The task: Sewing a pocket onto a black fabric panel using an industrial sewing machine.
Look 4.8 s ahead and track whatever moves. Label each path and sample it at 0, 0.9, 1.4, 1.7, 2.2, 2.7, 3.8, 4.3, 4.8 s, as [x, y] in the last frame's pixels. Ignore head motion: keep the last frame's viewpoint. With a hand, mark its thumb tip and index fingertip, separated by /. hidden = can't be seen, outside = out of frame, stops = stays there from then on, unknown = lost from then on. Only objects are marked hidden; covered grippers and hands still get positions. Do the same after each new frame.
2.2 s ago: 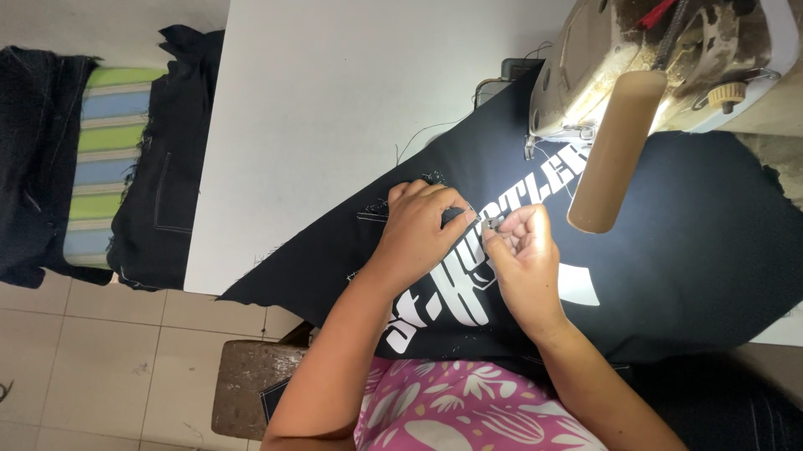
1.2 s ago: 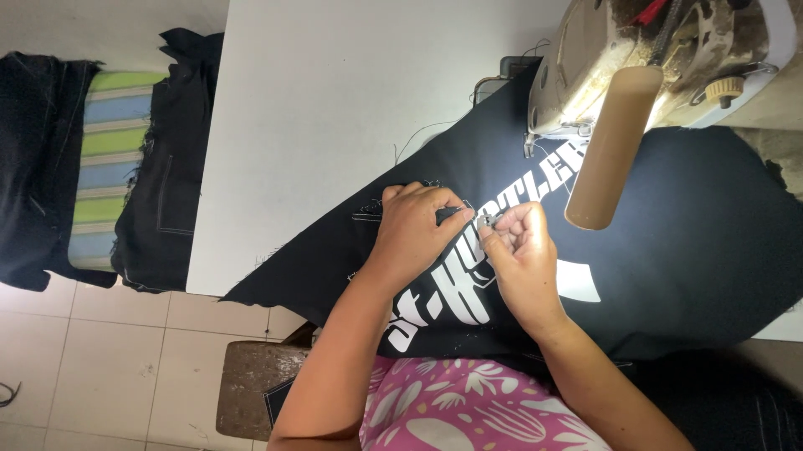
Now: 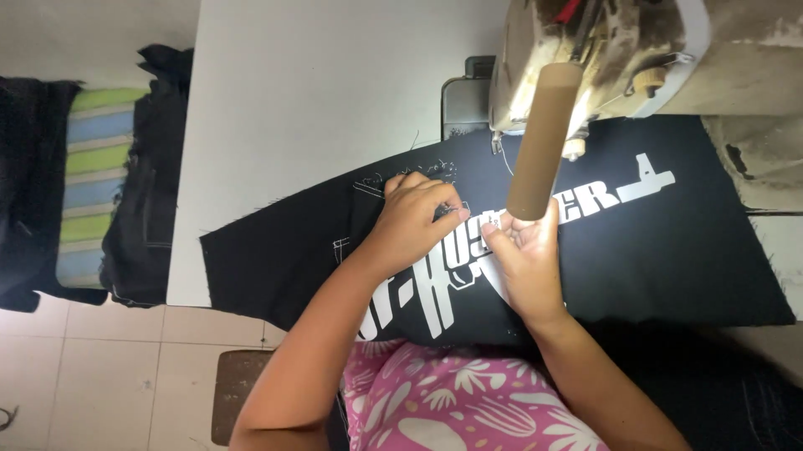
black fabric panel with white lettering: [469, 241] [458, 245] [458, 244] [459, 241] [457, 243] [452, 245] [471, 273] stops
razor blade: [489, 220] [474, 223] [492, 216] [479, 213] [471, 218] [545, 231] [485, 238] stops
left hand: [459, 216]/[457, 218] [452, 215]/[452, 223] [457, 215]/[453, 215] [448, 208]/[447, 209] [445, 209]/[445, 210] [445, 202]/[442, 200] [463, 239]/[462, 242] stops
right hand: [483, 225]/[514, 201] [475, 229]/[488, 220] [489, 219]/[510, 211] [480, 217]/[496, 205] [469, 223]/[484, 211] [543, 230]/[567, 205] [488, 244]/[501, 231] stops

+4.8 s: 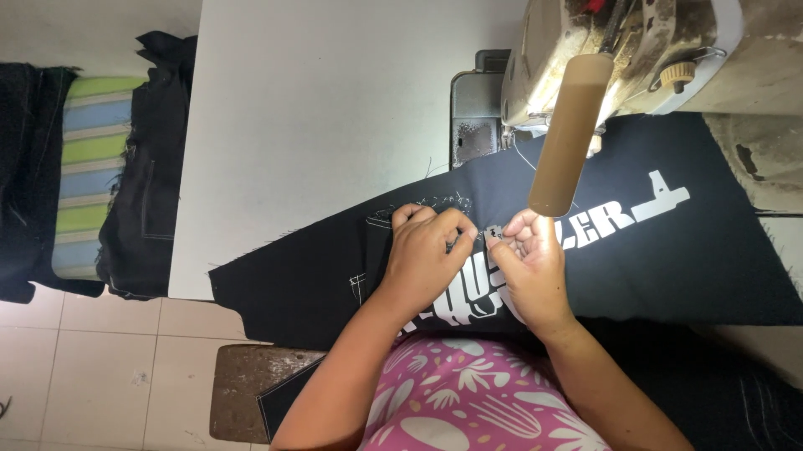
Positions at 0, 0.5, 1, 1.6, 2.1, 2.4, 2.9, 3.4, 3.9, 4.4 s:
black fabric panel with white lettering: [477, 272] [475, 274] [475, 274] [476, 276] [455, 237] [479, 258] [483, 228] [496, 248] [497, 261] [493, 261]
razor blade: [494, 234] [489, 239] [493, 233] [487, 237] [597, 205] [633, 242] [638, 234] [572, 218] [538, 221] [520, 226]
left hand: [467, 233]/[467, 239] [470, 228]/[467, 230] [468, 235]/[467, 238] [467, 237]/[465, 242] [467, 179]/[451, 187] [404, 218]/[398, 171] [370, 147]/[362, 100] [520, 205]/[528, 200] [506, 228]/[495, 235] [503, 230]/[499, 237]
right hand: [495, 240]/[509, 232] [491, 246]/[502, 238] [491, 237]/[506, 232] [489, 241]/[502, 239] [596, 208]/[625, 204] [631, 246]/[664, 243] [634, 239]/[670, 236] [571, 223]/[602, 209] [537, 223]/[562, 207] [524, 230]/[538, 220]

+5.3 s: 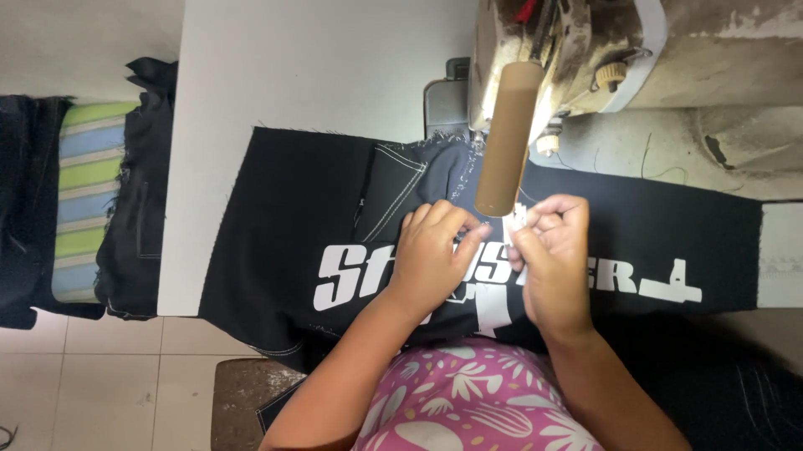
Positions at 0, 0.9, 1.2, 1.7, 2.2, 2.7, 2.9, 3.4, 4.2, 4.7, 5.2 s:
black fabric panel with white lettering: [469, 263] [461, 269] [460, 269] [460, 272] [459, 271] [460, 274] [458, 273] [457, 273] [453, 271] stops
razor blade: [516, 220] [484, 231] [484, 231] [484, 233] [482, 232] [490, 233] [481, 235] [476, 238] [493, 226] [469, 230] [462, 233]
left hand: [483, 230]/[473, 233] [464, 229]/[459, 237] [464, 229]/[458, 238] [460, 230]/[457, 239] [462, 230]/[457, 239] [462, 241]/[461, 246] [459, 240]/[459, 247] [458, 243]/[457, 249] [466, 240]/[452, 237] [439, 233]/[435, 238] [436, 234]/[434, 239]
right hand: [514, 228]/[543, 206] [486, 237]/[503, 224] [486, 236]/[501, 227] [486, 238]/[501, 229] [484, 237]/[497, 227] [489, 239]/[511, 225] [481, 243]/[498, 229] [477, 244]/[488, 235] [493, 229]/[517, 217] [471, 235]/[487, 224] [466, 238]/[477, 228]

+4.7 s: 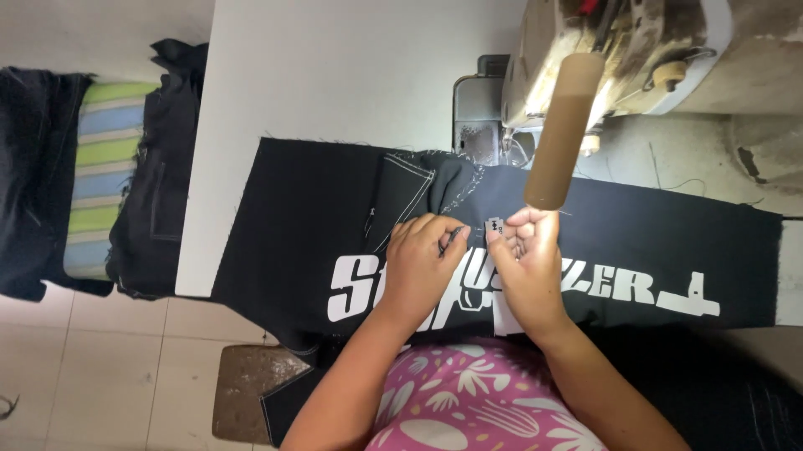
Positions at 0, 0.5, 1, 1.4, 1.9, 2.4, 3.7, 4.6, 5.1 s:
black fabric panel with white lettering: [477, 269] [474, 270] [475, 269] [505, 249] [508, 251] [504, 258] [485, 229] [493, 261] [483, 261]
razor blade: [494, 228] [487, 231] [554, 221] [634, 210] [564, 210] [521, 215] [605, 229] [584, 219] [536, 227]
left hand: [465, 229]/[460, 234] [462, 229]/[458, 235] [460, 229]/[455, 234] [492, 208]/[483, 181] [530, 216]/[510, 208] [497, 213]/[488, 219] [434, 146]/[440, 91] [564, 235]/[575, 194] [503, 225]/[495, 224]
right hand: [496, 233]/[514, 223] [491, 236]/[503, 227] [555, 223]/[578, 210] [634, 216]/[666, 207] [564, 212]/[599, 199] [524, 223]/[539, 209] [604, 234]/[633, 217] [584, 222]/[618, 214] [536, 231]/[566, 215]

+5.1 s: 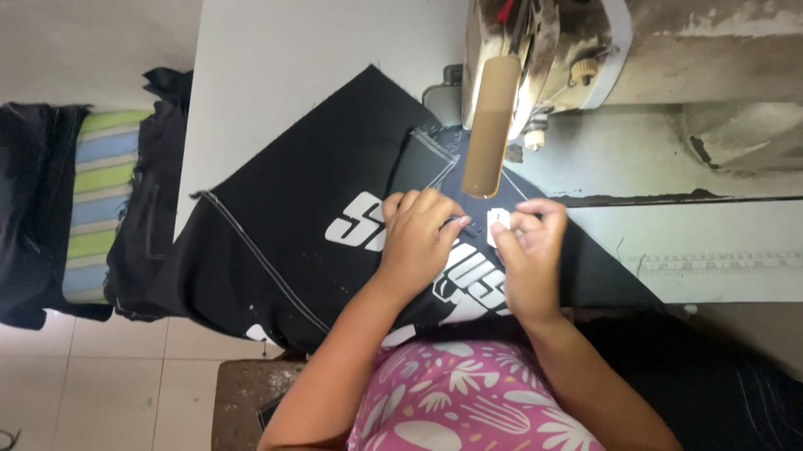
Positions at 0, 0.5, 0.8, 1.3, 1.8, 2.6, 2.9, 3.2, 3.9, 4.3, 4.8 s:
razor blade: [498, 222] [490, 233] [488, 233] [488, 232] [486, 231] [494, 227] [484, 217] [480, 231] [480, 230] [476, 233] [498, 217]
left hand: [467, 221]/[461, 222] [464, 224]/[458, 225] [463, 223]/[458, 225] [458, 219]/[450, 222] [457, 217]/[448, 222] [453, 213]/[451, 205] [468, 234]/[460, 227] [458, 230]/[453, 226] [453, 227]/[451, 226] [448, 221]/[447, 220] [470, 234]/[461, 217]
right hand: [498, 225]/[524, 208] [494, 239]/[507, 223] [494, 238]/[507, 226] [490, 236]/[504, 229] [488, 234]/[502, 229] [497, 229]/[515, 226] [484, 220]/[511, 209] [482, 235]/[499, 221] [483, 235]/[498, 225] [478, 236]/[493, 230] [497, 214]/[524, 204]

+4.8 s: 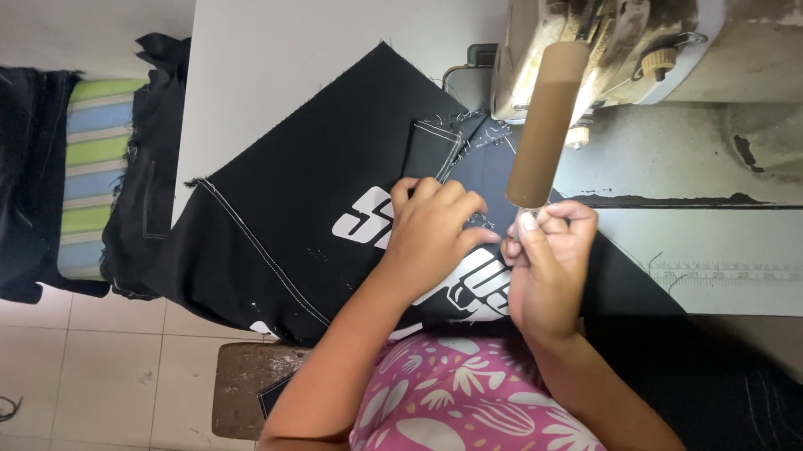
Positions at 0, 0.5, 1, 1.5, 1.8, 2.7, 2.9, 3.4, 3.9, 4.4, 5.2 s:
black fabric panel with white lettering: [467, 261] [465, 260] [464, 260] [457, 268] [464, 271] [461, 273] [461, 272] [464, 272] [463, 272] [462, 270] [451, 268]
razor blade: [526, 219] [498, 228] [495, 227] [555, 222] [536, 227] [493, 238] [489, 238] [494, 232] [517, 224] [490, 237] [528, 229]
left hand: [492, 234]/[483, 215] [473, 222]/[469, 223] [467, 212]/[462, 213] [479, 225]/[473, 220] [477, 229]/[474, 231] [473, 225]/[472, 229] [473, 225]/[470, 229] [474, 224]/[470, 230] [475, 236]/[472, 232] [470, 224]/[469, 227] [449, 210]/[455, 196]
right hand: [526, 215]/[556, 206] [499, 234]/[520, 220] [497, 233]/[513, 221] [555, 225]/[582, 217] [531, 229]/[557, 214] [496, 243]/[513, 234] [491, 245]/[506, 240] [496, 237]/[511, 234] [518, 224]/[542, 219] [491, 243]/[510, 237] [530, 232]/[547, 225]

